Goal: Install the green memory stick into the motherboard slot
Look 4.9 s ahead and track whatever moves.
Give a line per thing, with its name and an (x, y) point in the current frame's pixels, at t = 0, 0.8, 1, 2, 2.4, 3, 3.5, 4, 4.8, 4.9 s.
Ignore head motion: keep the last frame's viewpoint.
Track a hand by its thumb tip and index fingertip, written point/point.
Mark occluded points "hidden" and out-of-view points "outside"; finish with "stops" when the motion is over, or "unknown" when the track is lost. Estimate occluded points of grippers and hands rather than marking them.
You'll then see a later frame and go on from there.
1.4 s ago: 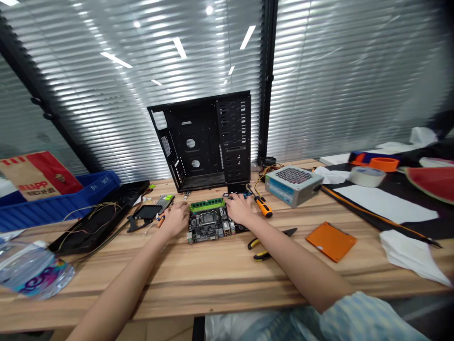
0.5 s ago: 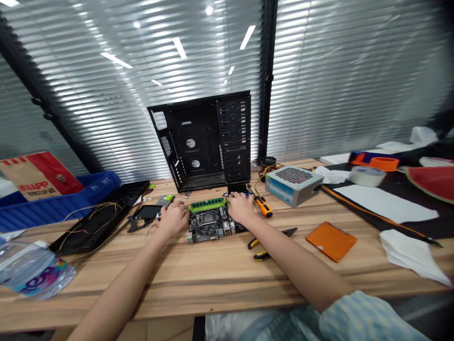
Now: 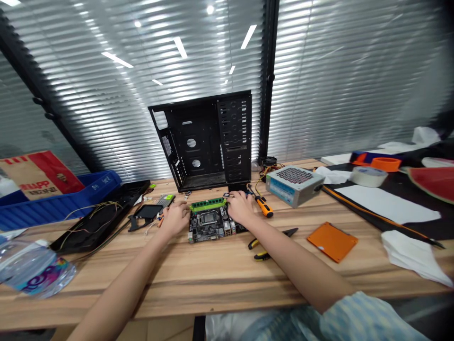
right hand: (231, 205)/(225, 200) (231, 205)/(225, 201) (231, 204)/(225, 201) (233, 205)/(226, 198) (233, 207)/(225, 198) (235, 205)/(227, 198) (235, 205)/(225, 198) (235, 205)/(226, 198) (234, 208)/(228, 213) (234, 209)/(229, 213)

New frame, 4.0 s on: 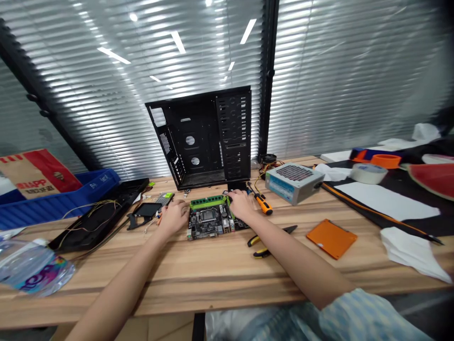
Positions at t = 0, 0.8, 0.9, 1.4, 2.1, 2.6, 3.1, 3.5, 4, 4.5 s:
right hand: (235, 202)/(225, 195) (233, 206)/(228, 211) (233, 206)/(228, 211) (233, 200)/(226, 203) (227, 190)/(226, 189) (231, 181)/(241, 193) unknown

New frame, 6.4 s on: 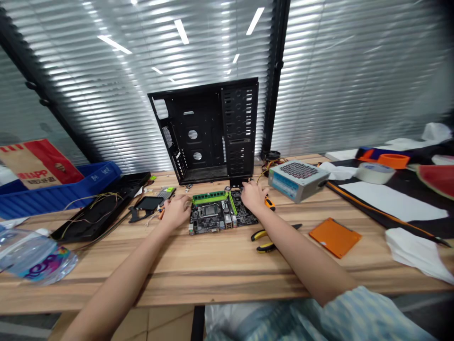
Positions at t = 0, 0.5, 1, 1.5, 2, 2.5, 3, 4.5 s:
right hand: (246, 190)/(242, 186) (246, 188)/(242, 186) (236, 193)/(227, 193) (237, 195)/(228, 194) stops

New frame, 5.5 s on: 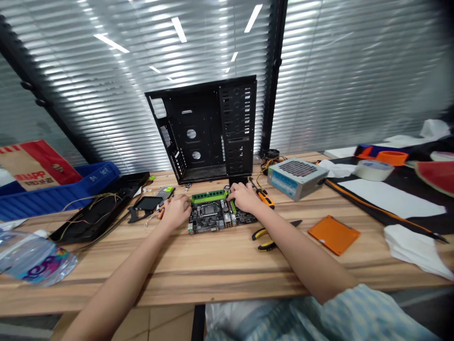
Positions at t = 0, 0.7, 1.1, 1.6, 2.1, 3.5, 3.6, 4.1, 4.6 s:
left hand: (189, 206)/(190, 205) (188, 207)/(191, 206) (188, 207)/(190, 206) (188, 206)/(190, 206) (188, 206)/(190, 206) (203, 207)/(192, 209) stops
right hand: (237, 198)/(228, 201) (237, 197)/(226, 199) (236, 198)/(226, 202) (237, 198)/(226, 202) (239, 190)/(231, 189) (249, 208)/(239, 210) (250, 209)/(239, 210) (248, 205)/(239, 209) (246, 207)/(240, 209)

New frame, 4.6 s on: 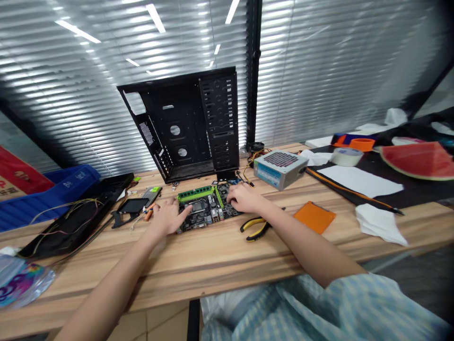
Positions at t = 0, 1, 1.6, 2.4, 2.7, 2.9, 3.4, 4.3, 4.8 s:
right hand: (233, 201)/(228, 204) (233, 200)/(227, 204) (237, 203)/(229, 208) (236, 201)/(230, 204) (237, 204)/(231, 207) (237, 204)/(231, 208) (238, 199)/(230, 202) (234, 186)/(225, 187) (228, 188)/(219, 187)

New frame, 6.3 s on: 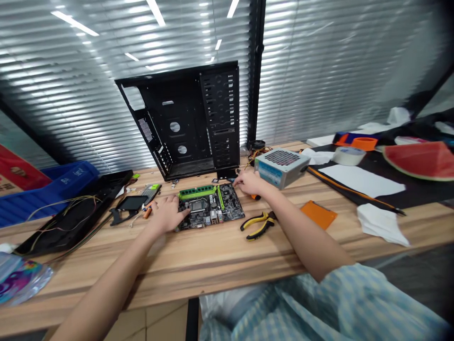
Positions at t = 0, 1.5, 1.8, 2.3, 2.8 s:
left hand: (188, 207)/(180, 199) (177, 222)/(180, 210) stops

